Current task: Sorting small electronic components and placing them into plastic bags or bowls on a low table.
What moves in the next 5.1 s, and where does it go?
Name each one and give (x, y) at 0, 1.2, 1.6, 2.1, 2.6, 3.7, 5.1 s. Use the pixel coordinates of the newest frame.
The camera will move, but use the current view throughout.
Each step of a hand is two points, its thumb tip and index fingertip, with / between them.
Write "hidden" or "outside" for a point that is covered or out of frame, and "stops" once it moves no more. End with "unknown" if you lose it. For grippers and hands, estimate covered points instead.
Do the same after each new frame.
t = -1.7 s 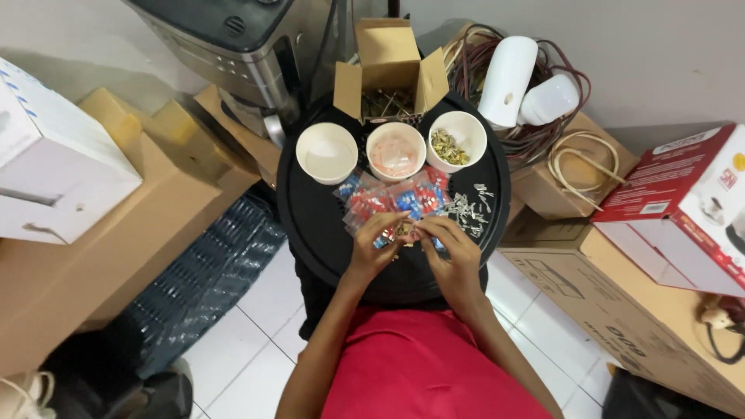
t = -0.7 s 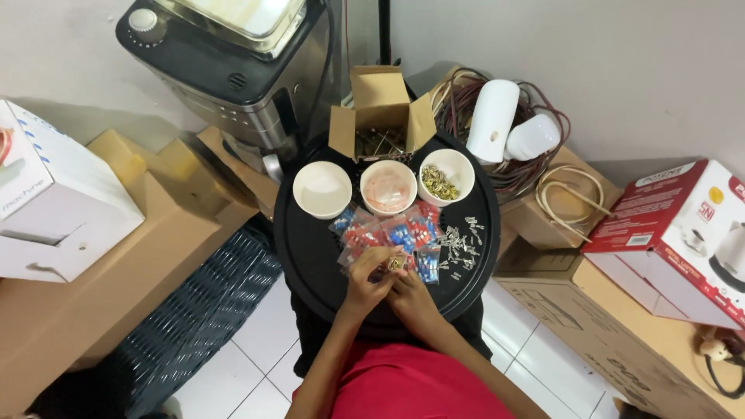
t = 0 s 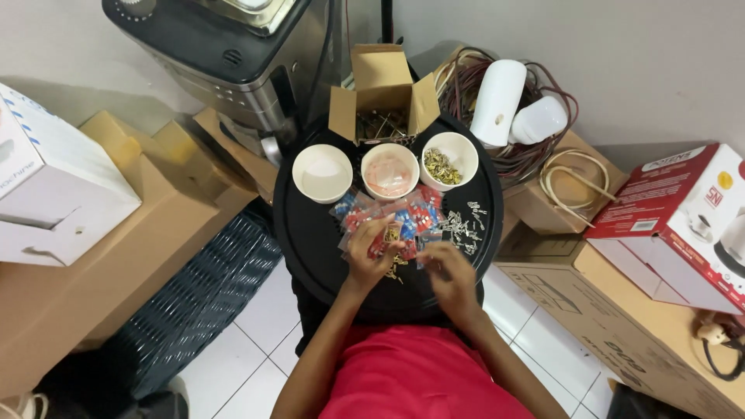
small clear zip bag of gold terminals: (392, 235) (402, 247) (401, 244) (399, 241) (397, 239) (396, 237) (402, 242)
left hand: (407, 241)/(395, 217) (417, 252)/(410, 236) (413, 250)/(407, 231) (410, 249)/(403, 227) (410, 246)/(401, 225) (409, 241)/(399, 222) (411, 247)/(405, 227)
right hand: (421, 259)/(416, 257) (402, 264)/(405, 259) (431, 242)/(432, 242) (423, 243)/(417, 238) (401, 268)/(405, 260) (418, 253)/(418, 247) (419, 238)/(414, 233)

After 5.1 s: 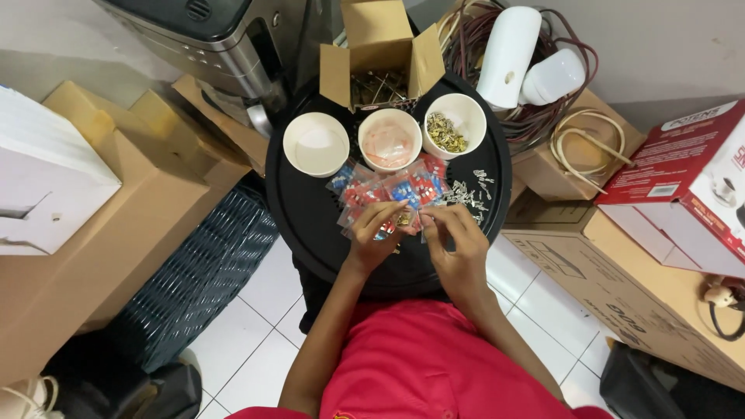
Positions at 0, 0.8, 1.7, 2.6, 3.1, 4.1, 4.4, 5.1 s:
small clear zip bag of gold terminals: (404, 219) (402, 217) (324, 251) (350, 246) (398, 236) (394, 229) stops
left hand: (414, 224)/(407, 203) (415, 223)/(406, 202) (339, 253)/(324, 236) (367, 251)/(352, 232) (413, 242)/(403, 223) (408, 236)/(396, 215) (409, 233)/(399, 213) (406, 237)/(399, 219)
right hand: (422, 216)/(417, 210) (417, 232)/(419, 230) (351, 236)/(345, 237) (364, 245)/(355, 244) (434, 227)/(427, 221) (410, 237)/(407, 233) (389, 245)/(398, 236) (421, 229)/(422, 227)

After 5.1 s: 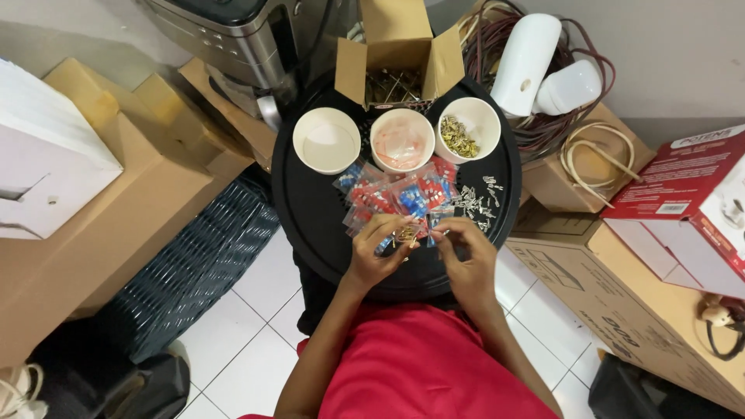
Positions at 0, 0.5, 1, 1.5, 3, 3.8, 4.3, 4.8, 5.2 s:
small clear zip bag of gold terminals: (406, 233) (406, 235) (406, 236) (408, 229) (410, 232) (410, 229) (409, 229) (365, 244) (354, 258)
left hand: (417, 239)/(411, 220) (418, 240)/(415, 222) (421, 242)/(415, 221) (422, 239)/(412, 217) (425, 239)/(415, 220) (423, 237)/(413, 217) (424, 236)/(416, 216) (379, 252)/(367, 234) (369, 266)/(356, 246)
right hand: (433, 232)/(434, 230) (421, 244)/(409, 240) (421, 238)/(414, 232) (415, 245)/(415, 243) (404, 242)/(408, 245) (414, 246)/(410, 240) (424, 230)/(424, 227) (375, 267)/(374, 256) (376, 265)/(374, 255)

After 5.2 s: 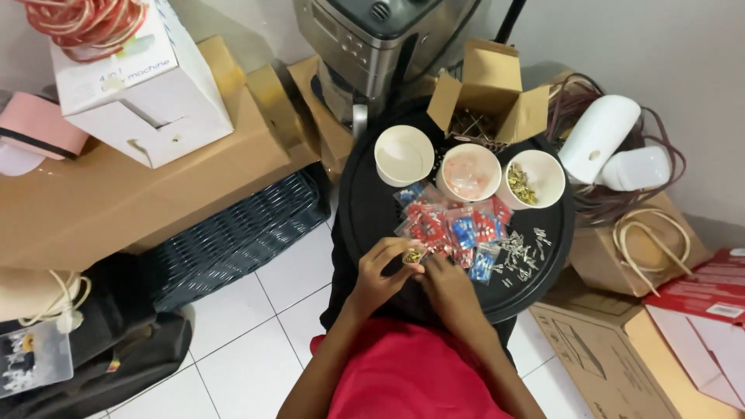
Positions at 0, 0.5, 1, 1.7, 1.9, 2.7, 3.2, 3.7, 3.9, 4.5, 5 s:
small clear zip bag of gold terminals: (413, 255) (447, 264) (460, 254) (472, 248) (470, 251) (469, 243) (469, 252) (469, 247) (470, 246) (471, 247) (479, 250)
left hand: (426, 265)/(417, 245) (457, 271)/(454, 251) (474, 266)/(470, 245) (482, 258)/(478, 241) (484, 262)/(482, 243) (482, 255)/(478, 236) (478, 257)/(476, 240) (481, 256)/(474, 237) (481, 255)/(475, 237) (483, 256)/(474, 232) (476, 243)/(478, 235)
right hand: (417, 277)/(418, 266) (459, 264)/(451, 255) (449, 267)/(452, 265) (489, 250)/(491, 253) (483, 252)/(481, 248) (444, 274)/(451, 270) (480, 248)/(477, 241) (441, 272)/(441, 273) (443, 276)/(443, 278) (471, 264)/(483, 240) (492, 244)/(492, 236)

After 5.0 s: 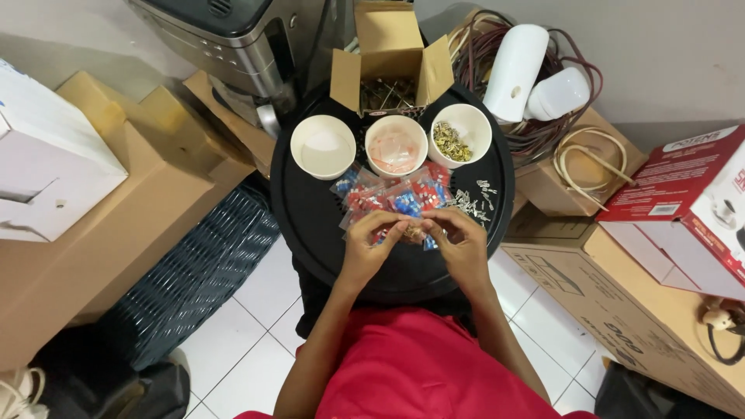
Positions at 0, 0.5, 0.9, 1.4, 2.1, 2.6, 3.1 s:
small clear zip bag of gold terminals: (413, 230) (411, 230) (413, 237) (406, 233) (404, 245) (409, 239) (412, 238)
left hand: (408, 225)/(408, 215) (409, 222)/(408, 220) (409, 226)/(409, 226) (401, 209)/(400, 210) (400, 224)/(399, 229) (414, 240)/(405, 226) (411, 237)/(402, 227)
right hand: (424, 220)/(423, 212) (417, 226)/(416, 221) (414, 229)/(416, 227) (403, 241)/(410, 232) (408, 243)/(414, 243) (409, 237)/(412, 222) (418, 233)/(413, 226)

